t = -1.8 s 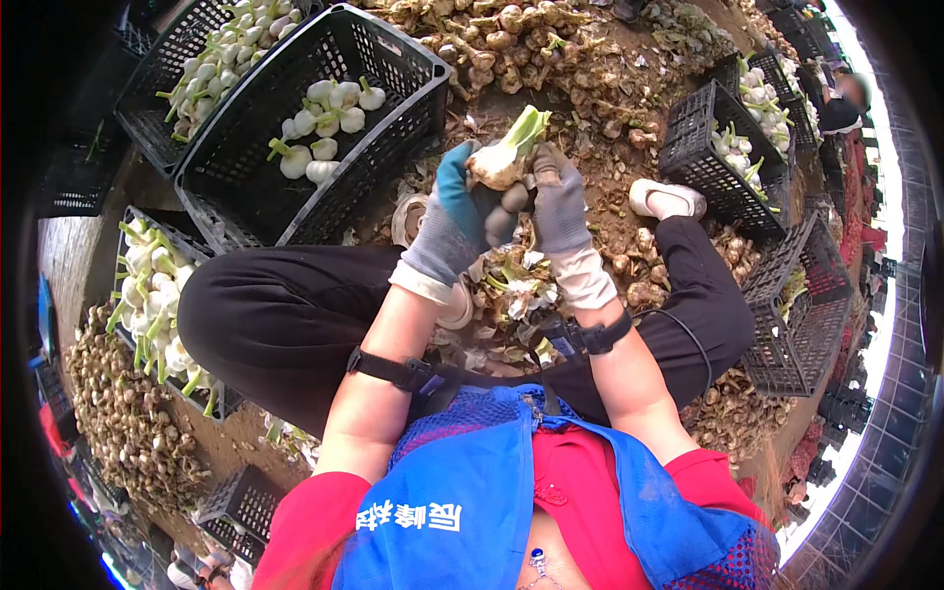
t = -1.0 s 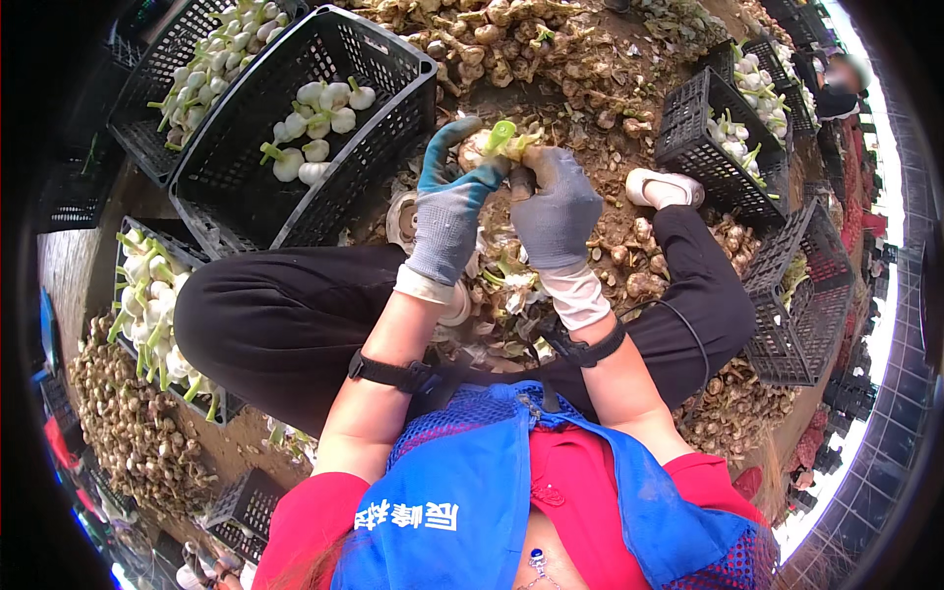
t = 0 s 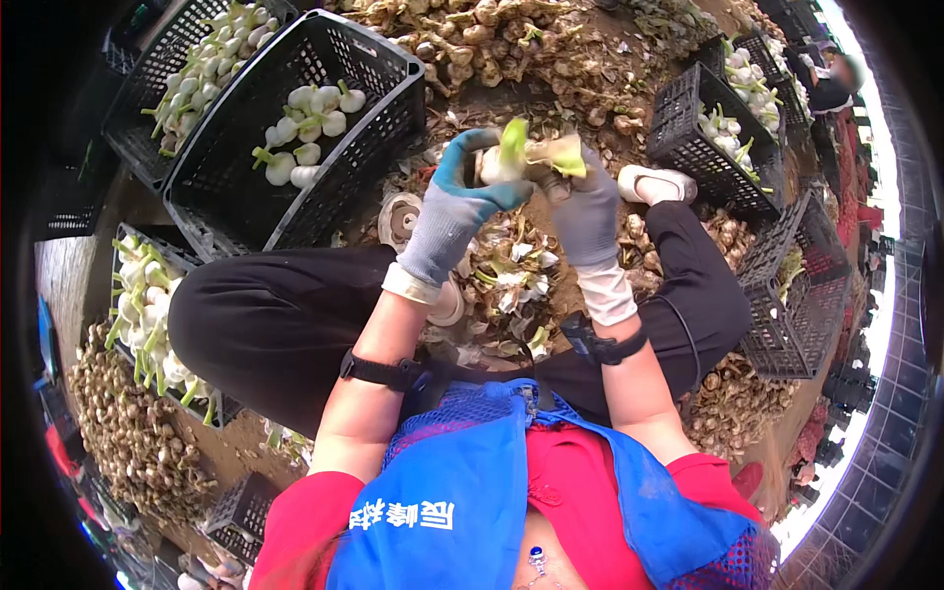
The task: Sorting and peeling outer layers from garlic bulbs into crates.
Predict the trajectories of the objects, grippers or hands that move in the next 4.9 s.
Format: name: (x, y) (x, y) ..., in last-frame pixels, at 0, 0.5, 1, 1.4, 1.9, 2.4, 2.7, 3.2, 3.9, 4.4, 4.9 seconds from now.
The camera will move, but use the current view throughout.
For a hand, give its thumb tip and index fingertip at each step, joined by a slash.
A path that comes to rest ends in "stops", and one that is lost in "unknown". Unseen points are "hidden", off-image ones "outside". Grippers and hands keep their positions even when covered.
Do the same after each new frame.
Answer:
garlic bulb with green stem: (501, 162) (525, 179) (504, 181) (509, 205) (489, 166) (478, 159) (464, 158) hidden hidden hidden hidden
garlic bulb with green stem: hidden hidden hidden hidden hidden hidden hidden hidden (576, 37) (453, 144) (479, 145)
left hand: (519, 184)/(503, 143) (534, 209)/(521, 145) (532, 198)/(495, 113) (516, 206)/(520, 126) (479, 156)/(498, 142) (439, 145)/(465, 135) (429, 144)/(450, 133) (338, 90)/(370, 64) (454, 124)/(456, 116) (484, 145)/(467, 120) (505, 159)/(481, 116)
right hand: (532, 165)/(539, 149) (558, 152)/(564, 159) (539, 197)/(545, 178) (543, 203)/(535, 190) (520, 196)/(526, 183) (516, 179)/(526, 173) (498, 178)/(502, 160) (505, 204)/(511, 185) (556, 23)/(563, 35) (485, 123)/(487, 124) (514, 138)/(517, 127)

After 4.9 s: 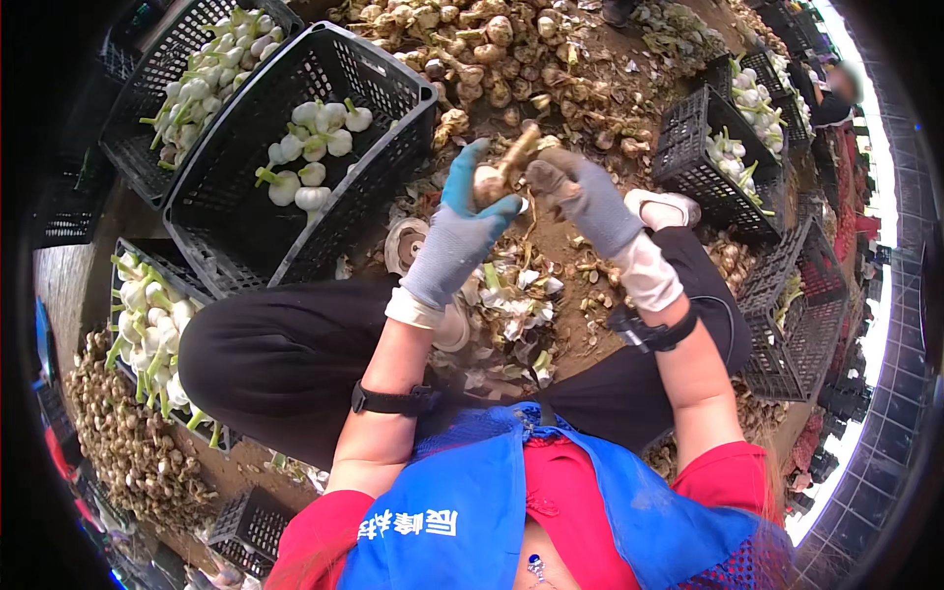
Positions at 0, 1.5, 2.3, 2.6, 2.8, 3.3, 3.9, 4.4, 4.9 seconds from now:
garlic bulb with green stem: (491, 183) (501, 197) (516, 219) (511, 194) (516, 204) (463, 195) (428, 182) hidden hidden
garlic bulb with green stem: hidden (554, 151) (554, 151) (554, 151) (554, 151) (554, 151) (554, 151) (547, 163) (477, 180)
left hand: (519, 199)/(494, 151) (527, 223)/(499, 156) (522, 234)/(513, 195) (532, 212)/(514, 163) (528, 213)/(508, 171) (465, 178)/(471, 141) (400, 164)/(409, 140) (434, 150)/(449, 136) (486, 196)/(472, 171)
right hand: (527, 176)/(528, 161) (532, 206)/(536, 180) (551, 215)/(555, 210) (543, 199)/(550, 193) (545, 199)/(552, 193) (532, 235)/(534, 229) (510, 201)/(505, 190) (549, 174)/(562, 146) (502, 202)/(497, 165)

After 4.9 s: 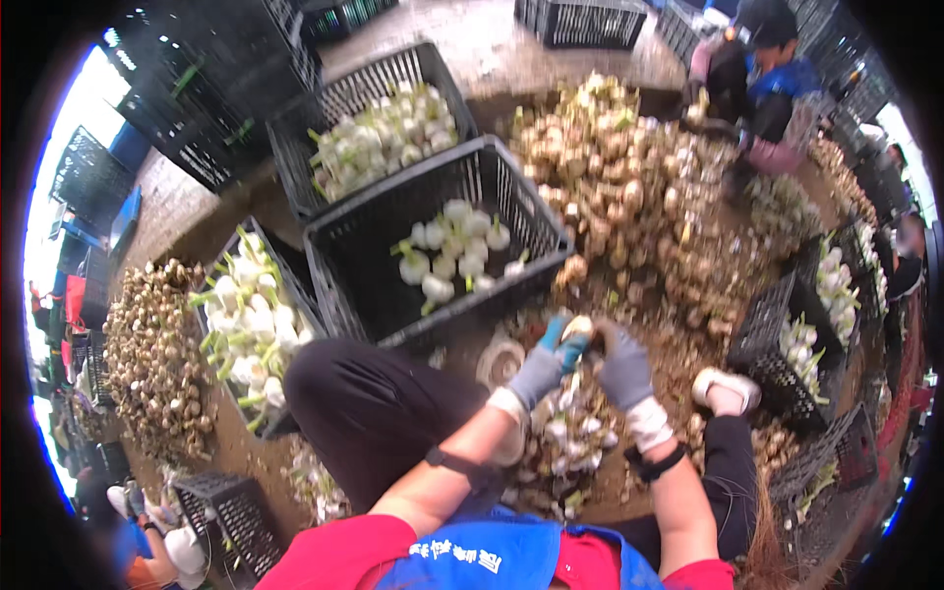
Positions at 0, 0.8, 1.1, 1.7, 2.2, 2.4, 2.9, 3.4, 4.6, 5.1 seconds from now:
garlic bulb with green stem: (578, 329) (626, 375) (621, 391) (600, 382) (610, 368) (609, 383) (615, 383) (597, 371) (560, 346) (517, 261)
left hand: (581, 344)/(576, 318) (626, 396)/(632, 342) (618, 409)/(634, 367) (584, 348)/(606, 376) (607, 380)/(599, 326) (611, 401)/(614, 343) (604, 372)/(618, 350) (587, 341)/(603, 320) (541, 317)/(565, 313) (495, 269)/(535, 260)
right hand: (591, 353)/(598, 320) (645, 372)/(633, 381) (637, 370)/(625, 385) (620, 383)/(629, 370) (619, 384)/(622, 368) (631, 384)/(633, 370) (643, 390)/(646, 368) (605, 392)/(624, 375) (589, 392)/(613, 371) (610, 364)/(618, 357)

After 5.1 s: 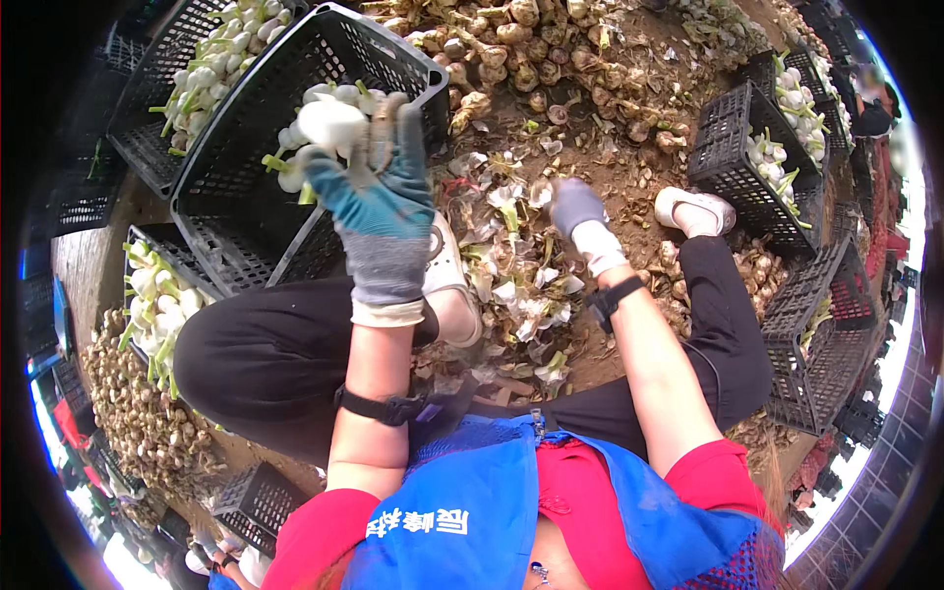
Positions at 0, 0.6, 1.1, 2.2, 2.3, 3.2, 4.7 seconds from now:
purplish garlic bulb: hidden (530, 128) (465, 177) (522, 200) (526, 202) (519, 203) (516, 221)
left hand: (331, 146)/(386, 112) (459, 179)/(469, 171) (490, 186)/(470, 159) (533, 215)/(511, 168) (540, 218)/(514, 166) (526, 214)/(505, 155) (527, 256)/(537, 195)
right hand: (548, 203)/(555, 193) (517, 134)/(530, 125) (523, 183)/(532, 169) (560, 202)/(541, 209) (560, 201)/(540, 211) (543, 201)/(541, 204) (578, 220)/(577, 208)

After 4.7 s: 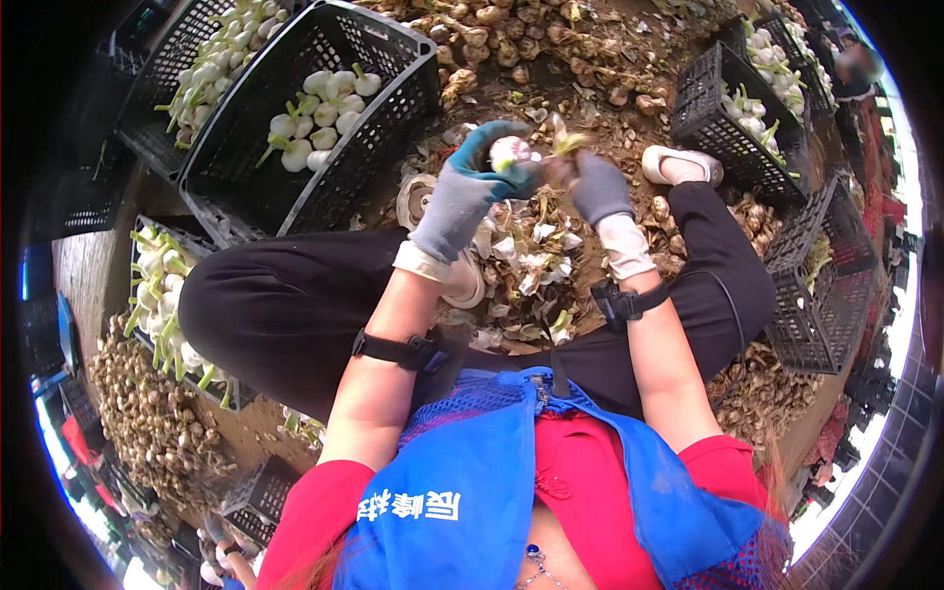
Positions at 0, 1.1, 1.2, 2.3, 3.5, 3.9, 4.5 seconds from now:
large garlic bulb with stem: (462, 81) (462, 81) (462, 81) hidden (563, 119) (515, 137) (510, 149)
left hand: (522, 185)/(526, 131) (490, 129)/(512, 123) (482, 129)/(506, 123) (418, 100)/(419, 87) (555, 162)/(544, 104) (516, 136)/(514, 129) (532, 169)/(521, 133)
right hand: (569, 170)/(568, 161) (540, 187)/(546, 188) (536, 194)/(545, 193) (456, 88)/(455, 94) (570, 132)/(562, 124) (549, 160)/(532, 137) (543, 143)/(546, 144)

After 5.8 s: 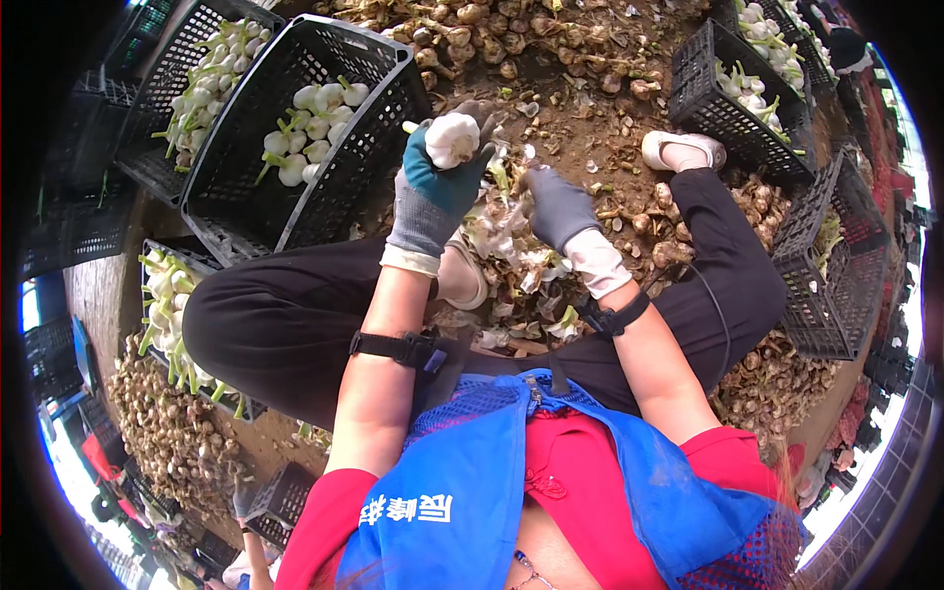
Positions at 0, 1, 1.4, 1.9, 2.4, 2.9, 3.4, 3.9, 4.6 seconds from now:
large garlic bulb with stem: (451, 139) (325, 97) hidden hidden hidden hidden hidden hidden hidden
garlic bulb with short stem: hidden hidden hidden (469, 128) (484, 121) (495, 122) (479, 131) (486, 137) (508, 157)
left hand: (485, 143)/(468, 119) (337, 119)/(363, 94) (417, 113)/(433, 106) (493, 136)/(470, 110) (496, 125)/(476, 96) (513, 144)/(475, 84) (460, 114)/(479, 107) (500, 138)/(501, 127) (525, 178)/(505, 124)
right hand: (522, 190)/(529, 176) (506, 111)/(510, 100) (531, 88)/(530, 82) (496, 112)/(485, 118) (510, 106)/(494, 105) (519, 105)/(504, 99) (500, 129)/(489, 101) (521, 145)/(495, 126) (562, 149)/(550, 123)

